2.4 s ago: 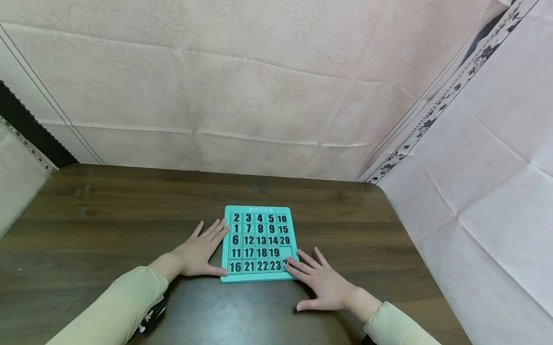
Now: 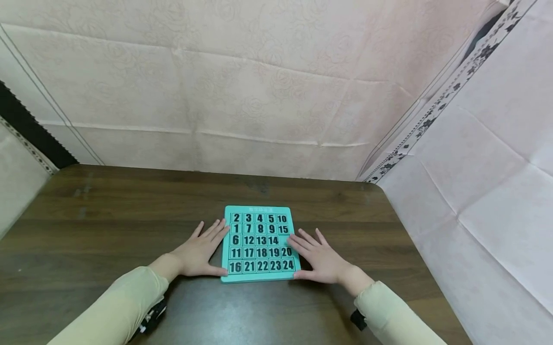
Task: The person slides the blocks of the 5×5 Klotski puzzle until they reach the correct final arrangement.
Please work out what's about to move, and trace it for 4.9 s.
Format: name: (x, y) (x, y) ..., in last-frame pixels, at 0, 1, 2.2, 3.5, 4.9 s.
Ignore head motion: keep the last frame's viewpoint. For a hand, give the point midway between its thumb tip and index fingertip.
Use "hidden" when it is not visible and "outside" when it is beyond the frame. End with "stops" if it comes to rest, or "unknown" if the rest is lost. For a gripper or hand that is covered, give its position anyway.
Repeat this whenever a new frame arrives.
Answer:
number 10 tile: (282, 218) (282, 218) (282, 219) (283, 228) (283, 230)
right hand: (287, 257) (283, 251) (280, 229) (280, 240) unknown

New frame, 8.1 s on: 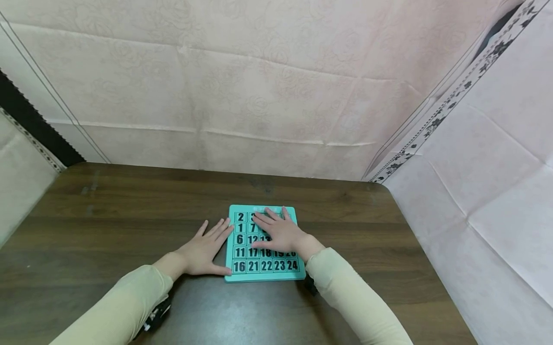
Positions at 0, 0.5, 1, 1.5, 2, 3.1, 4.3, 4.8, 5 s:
number 3 tile: (253, 218) (259, 218) (264, 218) hidden hidden (264, 217) stops
number 2 tile: (241, 218) (241, 218) (241, 218) (242, 217) (244, 218) (253, 217) stops

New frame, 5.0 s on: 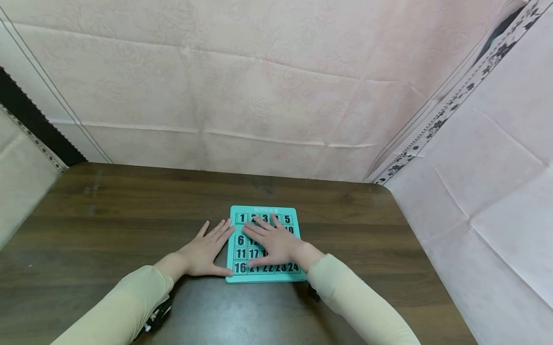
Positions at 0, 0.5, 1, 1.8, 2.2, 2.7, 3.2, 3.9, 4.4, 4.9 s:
number 6 tile: (241, 241) hidden hidden (241, 230) stops
number 11 tile: (241, 254) (241, 254) (241, 254) (241, 254) (241, 254) hidden hidden hidden (241, 241) (241, 241)

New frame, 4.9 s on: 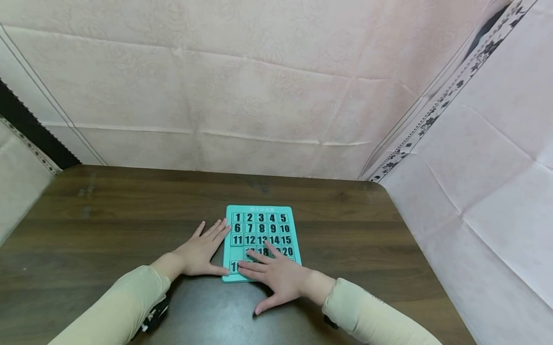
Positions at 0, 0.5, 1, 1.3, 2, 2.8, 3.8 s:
number 21 tile: (251, 267) (251, 267) (251, 267) (251, 267) hidden hidden (236, 266)

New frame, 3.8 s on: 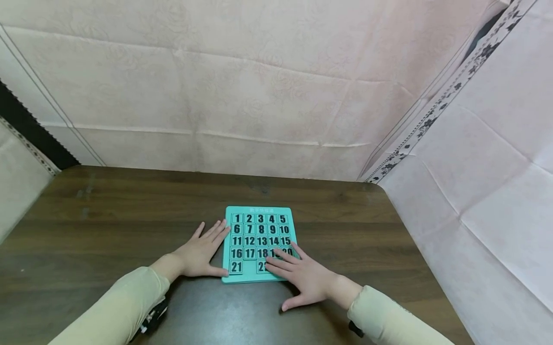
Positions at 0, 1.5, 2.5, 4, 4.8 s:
number 24 tile: hidden hidden hidden (289, 266) (276, 266)

